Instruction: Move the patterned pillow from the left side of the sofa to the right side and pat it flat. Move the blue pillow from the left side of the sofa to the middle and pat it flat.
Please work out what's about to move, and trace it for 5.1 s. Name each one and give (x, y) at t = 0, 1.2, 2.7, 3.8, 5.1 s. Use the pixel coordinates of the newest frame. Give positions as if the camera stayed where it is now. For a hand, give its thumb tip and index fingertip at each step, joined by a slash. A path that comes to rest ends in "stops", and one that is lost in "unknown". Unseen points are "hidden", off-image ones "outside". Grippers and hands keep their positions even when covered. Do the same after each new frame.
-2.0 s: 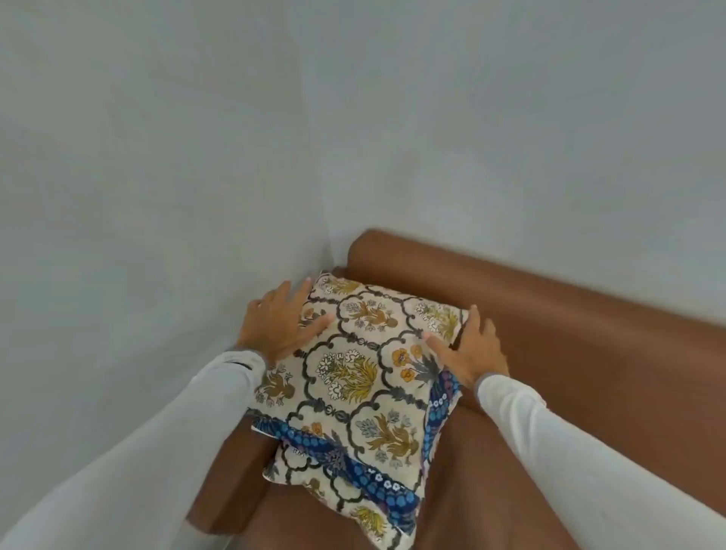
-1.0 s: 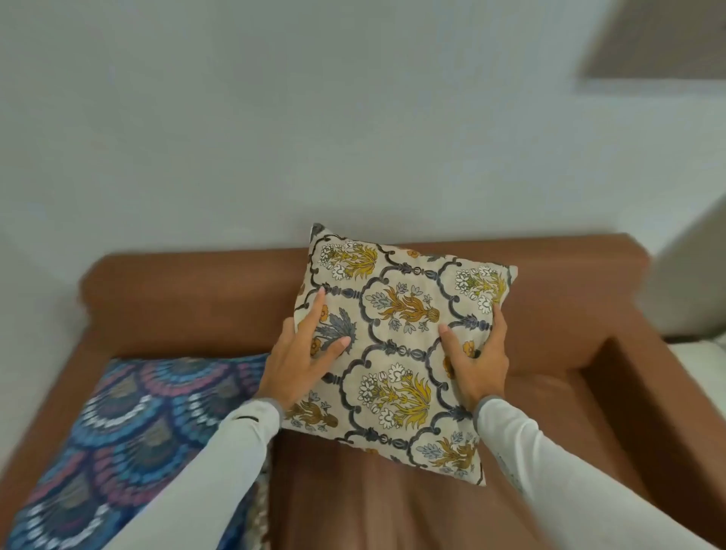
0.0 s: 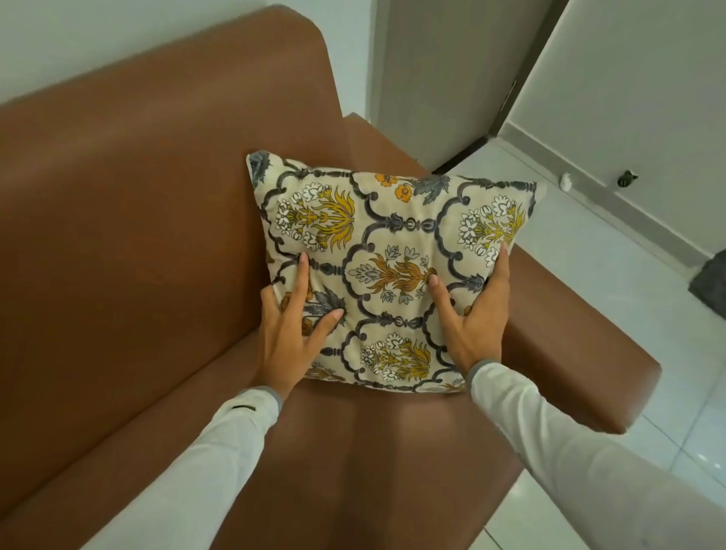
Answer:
cream floral patterned pillow: (391, 284) (369, 290) stops
blue fan-patterned pillow: hidden hidden outside (81, 456) (150, 393)
left hand: (342, 310)/(290, 255) (249, 267)/(197, 192) outside outside outside
right hand: (433, 277)/(500, 247) (313, 260)/(341, 172) outside outside outside

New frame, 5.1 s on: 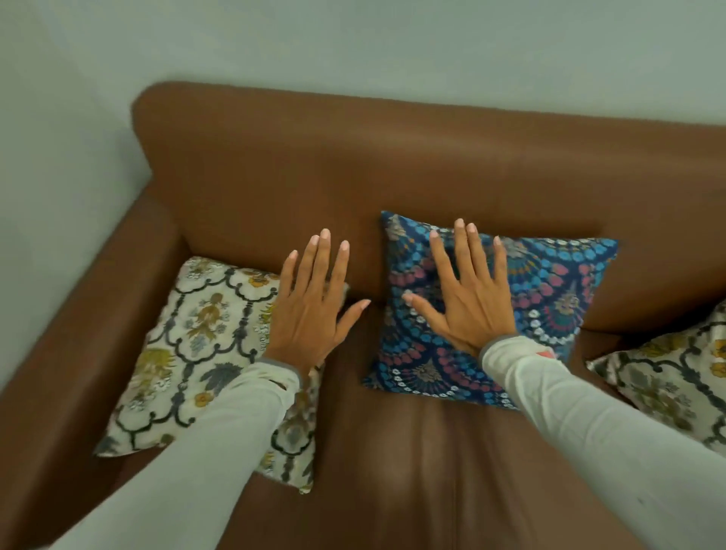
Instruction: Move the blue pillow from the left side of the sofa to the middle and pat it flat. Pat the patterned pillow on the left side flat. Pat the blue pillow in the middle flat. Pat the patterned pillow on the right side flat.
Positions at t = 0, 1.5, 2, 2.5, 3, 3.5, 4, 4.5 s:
blue fan-patterned pillow: (488, 312) (488, 312) (488, 312) (488, 312) (467, 320) (456, 308) (452, 295) (452, 295)
cream floral patterned pillow: (216, 363) (197, 292) (192, 300) (186, 295) stops
left hand: (362, 293)/(337, 242) (160, 333)/(56, 326) (174, 338)/(89, 263) (254, 295)/(211, 237) (443, 292)/(380, 257) (449, 291)/(412, 261) (478, 297)/(440, 227) (723, 338)/(723, 262)
right hand: (409, 292)/(439, 234) (202, 277)/(244, 207) (192, 304)/(167, 205) (295, 269)/(307, 192) (548, 266)/(621, 251) (555, 278)/(562, 276) (564, 288)/(628, 257) outside

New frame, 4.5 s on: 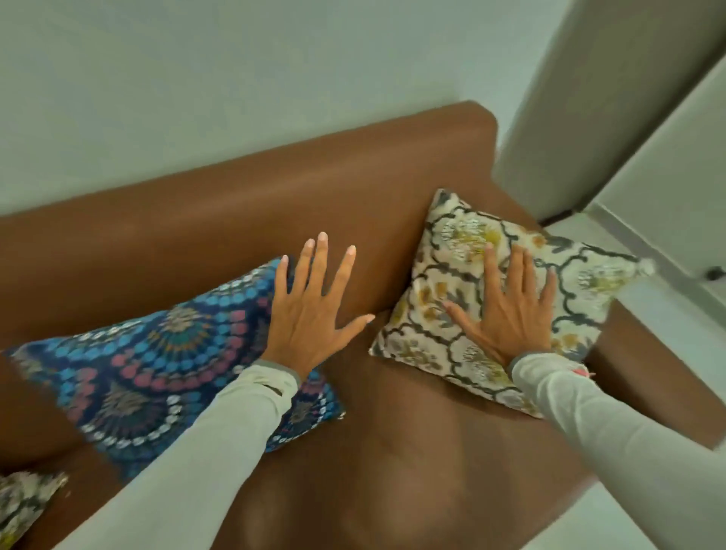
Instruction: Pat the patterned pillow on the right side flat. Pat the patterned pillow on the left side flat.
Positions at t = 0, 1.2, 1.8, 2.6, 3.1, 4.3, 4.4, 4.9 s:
cream floral patterned pillow: (499, 301) (499, 301) (493, 289) (508, 283) (508, 283) hidden hidden hidden
cream floral patterned pillow: (23, 505) (23, 505) (23, 505) (23, 505) (23, 505) outside outside outside
left hand: (372, 312)/(346, 250) (496, 226)/(465, 184) (454, 269)/(412, 237) (497, 265)/(484, 215) (294, 266)/(250, 203) outside outside outside
right hand: (447, 302)/(493, 254) (577, 247)/(645, 224) (573, 285)/(632, 274) (540, 267)/(588, 227) (340, 239)/(375, 167) outside outside outside

